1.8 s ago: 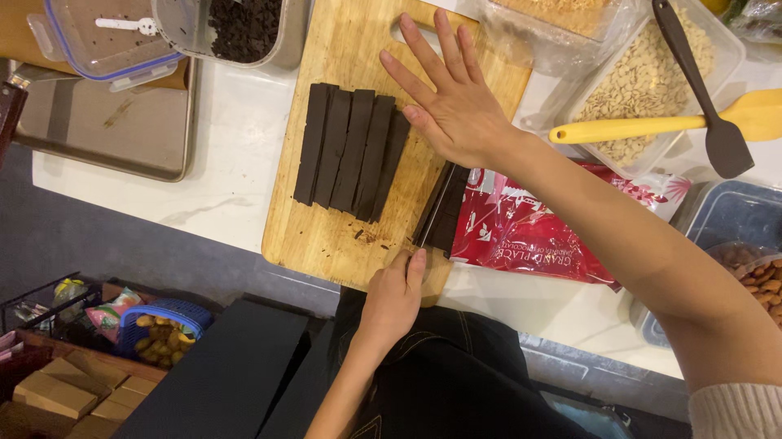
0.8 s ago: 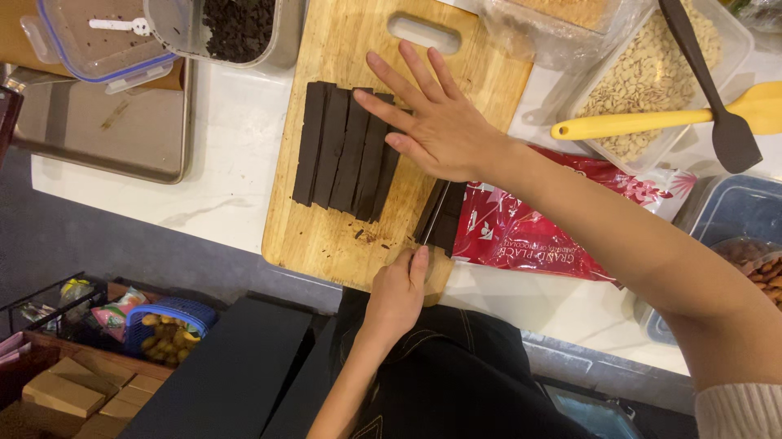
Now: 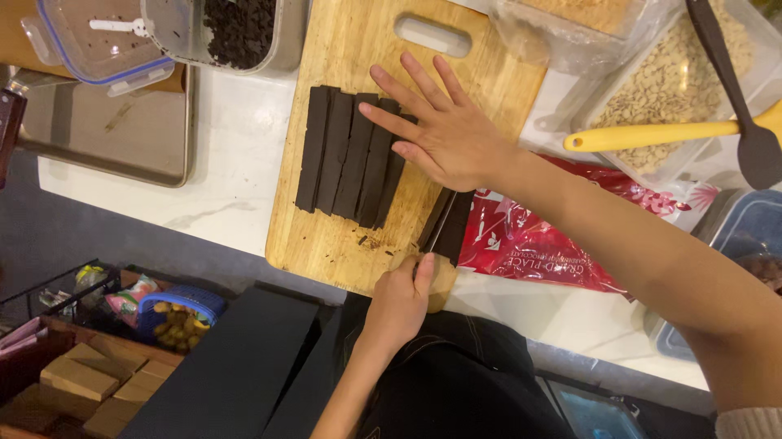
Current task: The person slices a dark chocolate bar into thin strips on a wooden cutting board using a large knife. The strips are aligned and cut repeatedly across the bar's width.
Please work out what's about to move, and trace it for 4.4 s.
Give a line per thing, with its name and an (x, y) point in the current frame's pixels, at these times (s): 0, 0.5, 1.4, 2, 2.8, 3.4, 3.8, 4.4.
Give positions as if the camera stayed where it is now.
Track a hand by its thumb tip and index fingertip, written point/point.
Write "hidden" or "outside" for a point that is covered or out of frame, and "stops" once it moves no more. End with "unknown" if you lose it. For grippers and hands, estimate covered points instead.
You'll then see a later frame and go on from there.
large kitchen knife: (445, 217) (434, 232) (435, 239) (433, 241) (446, 207) stops
dark chocolate strip: (435, 217) (435, 217) (435, 217) (435, 217) (435, 217) (435, 217) (433, 198) (432, 195)
right hand: (399, 144)/(362, 108) (379, 215)/(338, 193) (378, 215)/(338, 198) (379, 215)/(340, 201) (509, 233)/(513, 213) (488, 253)/(485, 227) stops

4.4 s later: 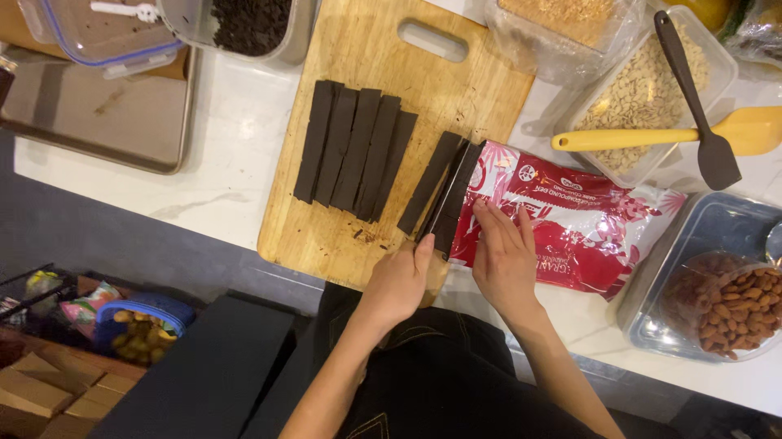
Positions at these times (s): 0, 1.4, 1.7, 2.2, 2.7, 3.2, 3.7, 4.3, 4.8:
large kitchen knife: (445, 191) (447, 202) (448, 199) (445, 200) (446, 202) (444, 199) (444, 199) (426, 245) (430, 245)
right hand: (484, 236)/(478, 207) (486, 238)/(478, 210) (487, 238)/(480, 208) (486, 238)/(479, 207) (486, 237)/(481, 205) (487, 236)/(483, 204) (489, 235)/(485, 203) (369, 216)/(348, 166) (370, 213)/(344, 167)

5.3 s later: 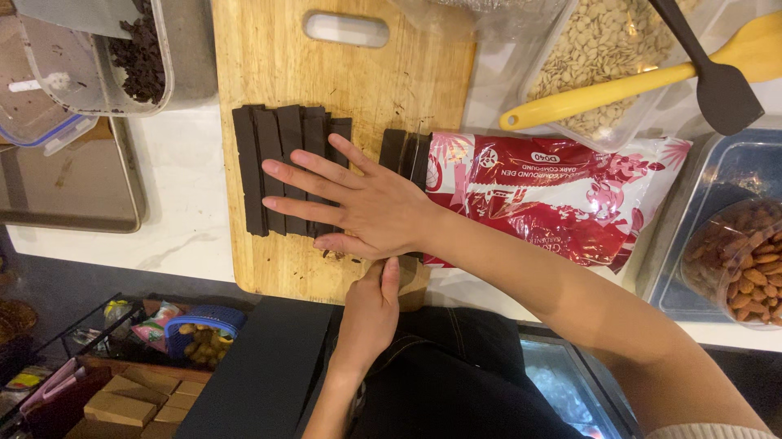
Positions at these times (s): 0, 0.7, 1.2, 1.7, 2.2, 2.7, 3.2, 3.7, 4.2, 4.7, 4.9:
large kitchen knife: (402, 260) (405, 214) (404, 219) (402, 240) (401, 242) (407, 244) (405, 228) (417, 222) (405, 211) (414, 206) (414, 206)
left hand: (394, 259)/(398, 264) (393, 258)/(395, 277) (392, 256)/(395, 276) (395, 259)/(393, 268) (395, 259)/(396, 261) (399, 262)/(397, 275) (392, 268)/(398, 272) (394, 283)/(400, 286) (389, 277)/(396, 282) (401, 275)/(400, 274) (401, 274)/(399, 277)
right hand: (315, 251)/(270, 206) (333, 127)/(305, 64) (329, 172)/(287, 124) (325, 223)/(280, 189) (329, 234)/(277, 195) (328, 226)/(286, 184) (336, 177)/(305, 146) (498, 200)/(500, 168) (463, 143)/(459, 116) (440, 113)/(433, 84) (446, 110)/(438, 78)

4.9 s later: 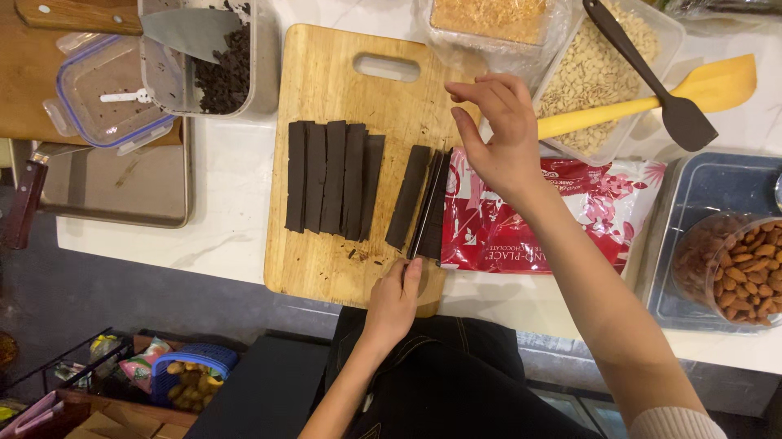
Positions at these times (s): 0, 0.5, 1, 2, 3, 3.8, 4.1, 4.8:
right hand: (457, 114)/(452, 88) (457, 110)/(451, 86) (457, 111)/(452, 86) (377, 130)/(364, 108) (365, 149)/(355, 125) (365, 150)/(355, 124) (366, 151)/(355, 127) (414, 68)/(394, 47)

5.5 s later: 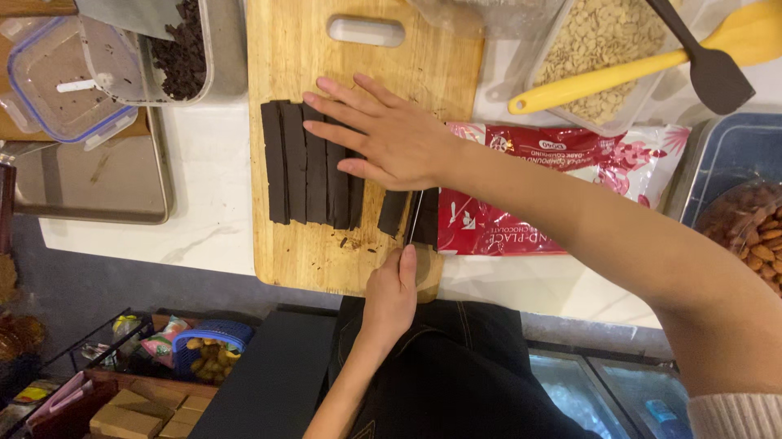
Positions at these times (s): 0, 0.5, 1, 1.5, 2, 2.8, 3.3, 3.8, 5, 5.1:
large kitchen knife: (418, 205) (420, 207) (422, 211) (422, 216) (424, 219) (423, 245) (421, 248) (417, 251) (429, 196) (429, 195)
left hand: (410, 248)/(412, 262) (412, 245)/(412, 262) (414, 246)/(411, 263) (415, 248)/(410, 260) (418, 247)/(412, 257) (414, 245)/(405, 240) (414, 250)/(408, 250) (412, 257)/(410, 253) (412, 257)/(414, 264) (414, 256)/(416, 268)
right hand: (341, 166)/(311, 123) (341, 162)/(314, 120) (342, 166)/(313, 122) (342, 171)/(314, 123) (355, 200)/(323, 147) (352, 237)/(318, 199) (353, 235)/(319, 210) (359, 239)/(324, 212) (460, 198)/(450, 183) (459, 195)/(450, 182)

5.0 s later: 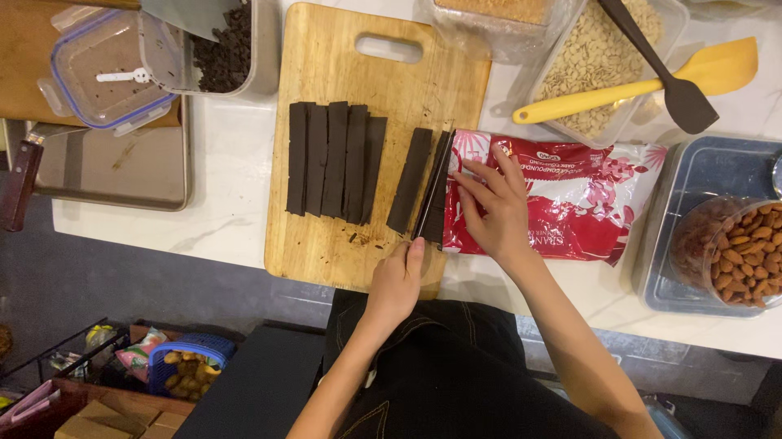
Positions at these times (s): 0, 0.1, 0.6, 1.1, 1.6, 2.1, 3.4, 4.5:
large kitchen knife: (435, 188) (435, 187) (435, 185) (434, 183) (427, 204) (424, 205) (427, 202) (424, 231)
right hand: (464, 189)/(456, 175) (463, 187)/(456, 174) (459, 185)/(455, 171) (460, 184)/(456, 170) (435, 150)/(426, 118) (370, 160)/(343, 111) (375, 157)/(352, 118) (368, 199)/(339, 162)

